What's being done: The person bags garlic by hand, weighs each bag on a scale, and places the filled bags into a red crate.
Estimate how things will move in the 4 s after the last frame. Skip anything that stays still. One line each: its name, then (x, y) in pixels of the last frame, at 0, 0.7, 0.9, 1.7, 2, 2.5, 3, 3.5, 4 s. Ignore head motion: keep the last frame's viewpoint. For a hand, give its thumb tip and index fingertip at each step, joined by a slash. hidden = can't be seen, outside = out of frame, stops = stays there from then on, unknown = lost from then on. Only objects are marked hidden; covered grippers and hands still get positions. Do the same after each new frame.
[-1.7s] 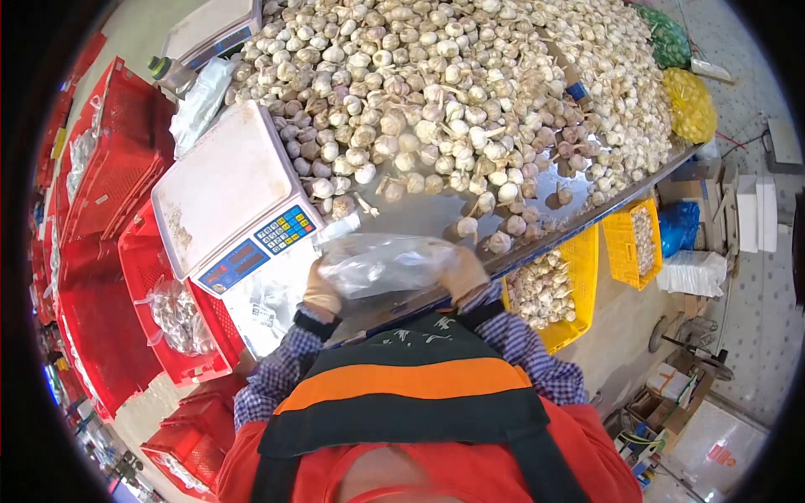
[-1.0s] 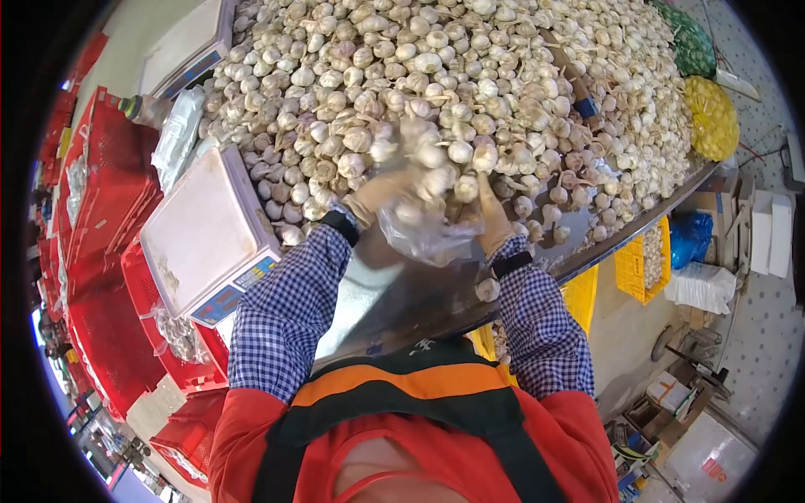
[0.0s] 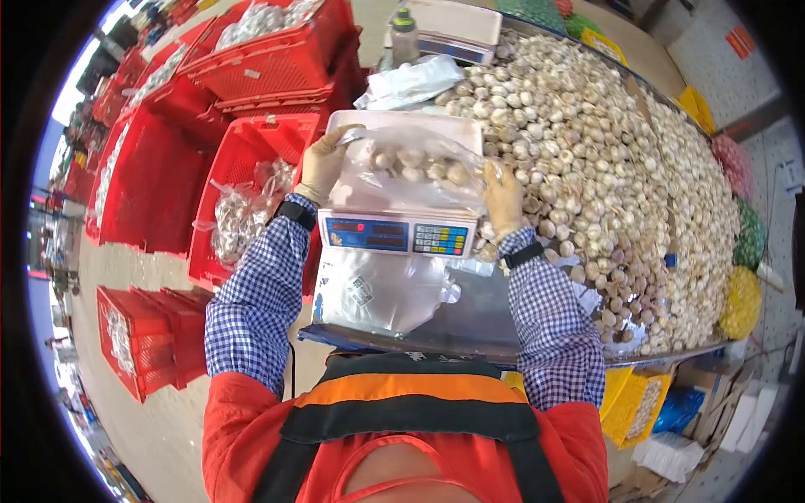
clear plastic garlic bag: (413, 166) (396, 160) (393, 159) (385, 153) (391, 154) (390, 136) (413, 149) (408, 157) (411, 158)
left hand: (352, 142)/(359, 131) (346, 147)/(334, 127) (318, 150)/(313, 144) (317, 158)/(296, 135) (348, 143)/(342, 135) (333, 74)/(350, 59) (399, 73)/(402, 79) (350, 95)/(357, 80) (395, 115)/(417, 87)
right hand: (488, 164)/(486, 161) (455, 217)/(439, 171) (497, 209)/(476, 172) (505, 188)/(503, 157) (469, 195)/(452, 164) (498, 73)/(507, 76) (462, 123)/(450, 128) (475, 151)/(475, 126) (436, 115)/(433, 88)

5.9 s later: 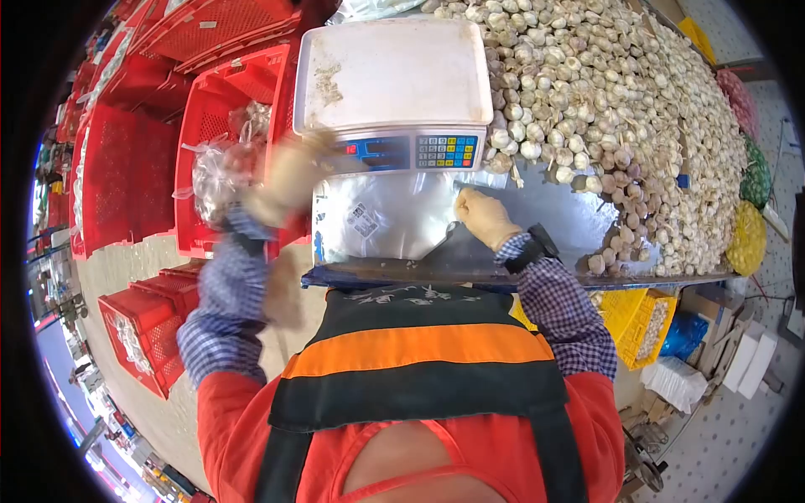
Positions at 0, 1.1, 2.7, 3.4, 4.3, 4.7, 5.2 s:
clear plastic garlic bag: (396, 216) (420, 219) (642, 269) (546, 236) (564, 212) (582, 172) (590, 180)
left hand: (334, 164)/(330, 143) (416, 198)/(402, 188) (427, 207)/(425, 181) (509, 206)/(511, 169) (535, 189)/(533, 182) (572, 104)/(577, 109) (574, 156)/(574, 151)
right hand: (462, 205)/(462, 206) (448, 202)/(452, 201) (667, 289)/(671, 276) (604, 239)/(600, 224) (594, 215)/(591, 209) (606, 163)/(602, 159) (618, 195)/(608, 184)

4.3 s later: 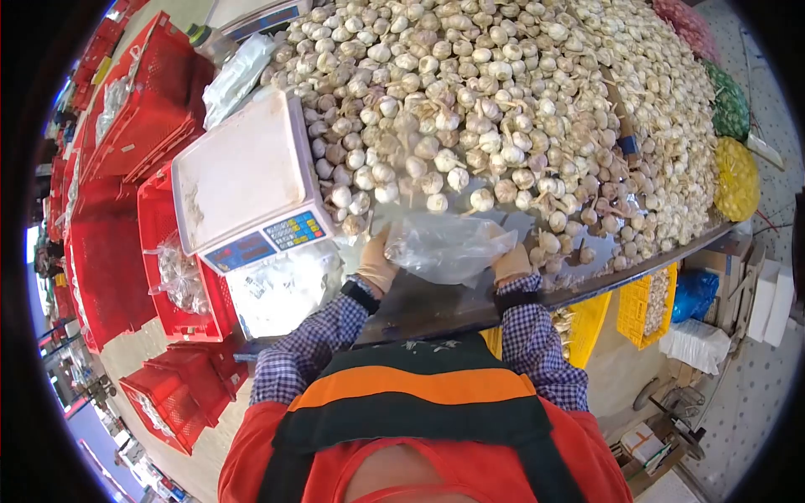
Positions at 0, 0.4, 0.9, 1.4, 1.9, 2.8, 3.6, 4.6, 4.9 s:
clear plastic garlic bag: (447, 246) (466, 192) (444, 216) (431, 240) (452, 235) (409, 260) (201, 200) (201, 203) (192, 199)
left hand: (402, 233)/(404, 223) (423, 117)/(436, 118) (411, 193)/(419, 182) (399, 224)/(406, 221) (386, 214)/(404, 217) (357, 234)/(380, 233) (120, 227)/(131, 214) (167, 216)/(167, 213) (161, 230)/(167, 217)
right hand: (488, 238)/(485, 230) (507, 161)/(506, 156) (492, 215)/(481, 202) (417, 147)/(421, 132) (552, 287)/(551, 266) (408, 262)/(411, 216) (253, 207)/(229, 143) (204, 202)/(202, 187) (216, 212)/(207, 195)

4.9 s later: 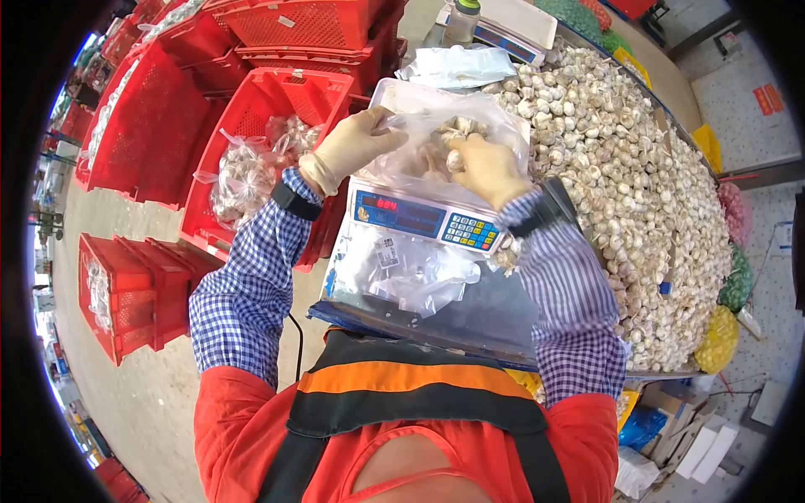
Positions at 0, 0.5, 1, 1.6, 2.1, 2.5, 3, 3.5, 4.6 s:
clear plastic garlic bag: (447, 141) (441, 139) (443, 183) (427, 291) (417, 276) (423, 281) (350, 247) (255, 187) (255, 187)
clear plastic garlic bag: hidden hidden hidden hidden hidden hidden hidden (429, 277) (528, 292)
left hand: (404, 137)/(398, 128) (402, 101)/(413, 110) (342, 99)/(394, 62) (440, 287)/(445, 271) (358, 230)/(366, 218) (426, 266)/(432, 271) (237, 194)/(258, 216) (423, 263)/(422, 241) (485, 266)/(481, 261)
right hand: (459, 172)/(456, 150) (475, 163)/(460, 138) (607, 219)/(593, 193) (442, 267)/(435, 258) (476, 299)/(467, 302) (447, 261)/(436, 253) (462, 285)/(460, 270) (455, 285)/(466, 286) (581, 308)/(572, 308)

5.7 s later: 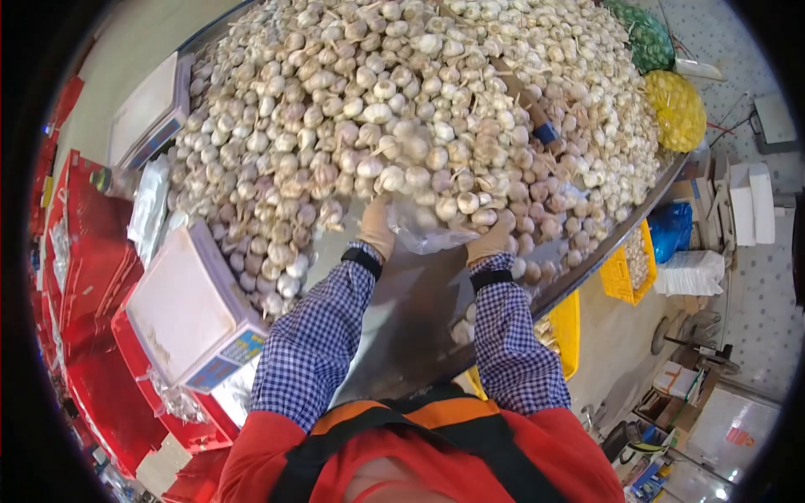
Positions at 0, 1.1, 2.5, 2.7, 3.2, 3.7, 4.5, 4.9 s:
clear plastic garlic bag: (430, 229) (194, 251) (169, 309) (173, 338) (304, 390) (299, 354) (249, 394) (180, 401)
left hand: (399, 210)/(401, 197) (109, 342)/(111, 330) (91, 429)/(86, 403) (114, 459)/(97, 428) (247, 444)/(243, 431) (213, 385)/(213, 375) (164, 488)/(150, 475) (158, 428)/(153, 419)
right hand: (486, 213)/(483, 207) (174, 282)/(176, 280) (159, 352)/(157, 346) (156, 403)/(150, 405) (228, 444)/(208, 433) (296, 414)/(290, 415) (227, 446)/(227, 440) (265, 399)/(270, 386)

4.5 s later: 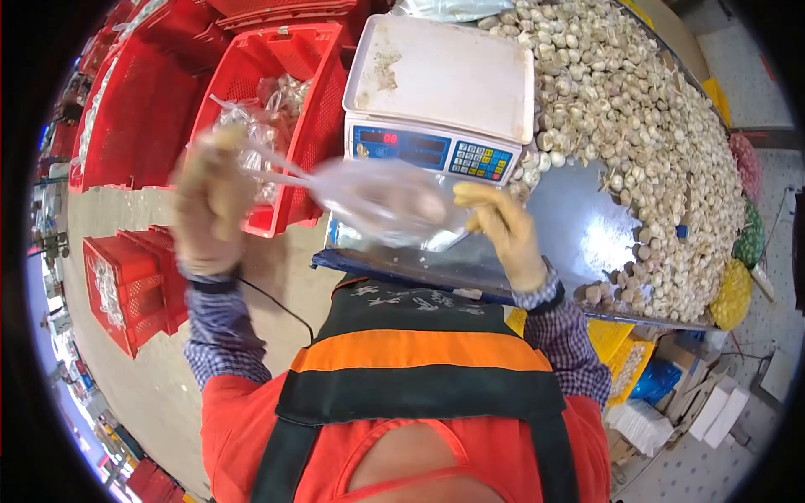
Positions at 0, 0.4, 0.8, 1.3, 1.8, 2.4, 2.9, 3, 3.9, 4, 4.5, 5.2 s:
clear plastic garlic bag: (381, 201) (249, 148) stops
clear plastic garlic bag: hidden (400, 206) (426, 213) (425, 213) (547, 224) (586, 248) (594, 245) (600, 234) (632, 191) (630, 188) (505, 65) (442, 69)
left hand: (222, 169)/(229, 128) (280, 119)/(277, 108) (400, 212)/(398, 207) (398, 215)/(396, 196) (462, 176)/(455, 168) (612, 256)/(642, 207) (581, 207)/(583, 202) (589, 202)/(589, 197) (639, 160)/(636, 162) (620, 141)/(617, 140) (454, 9)/(464, 3) (434, 33)/outside
right hand: (475, 207)/(462, 204) (430, 216)/(441, 211) (477, 204)/(472, 210) (461, 204)/(452, 208) (602, 238)/(588, 239) (623, 252)/(619, 248) (629, 262)/(624, 257) (633, 257)/(630, 248) (656, 205)/(654, 195) (669, 207)/(659, 197) (584, 101)/(574, 95) (488, 85)/(490, 52)

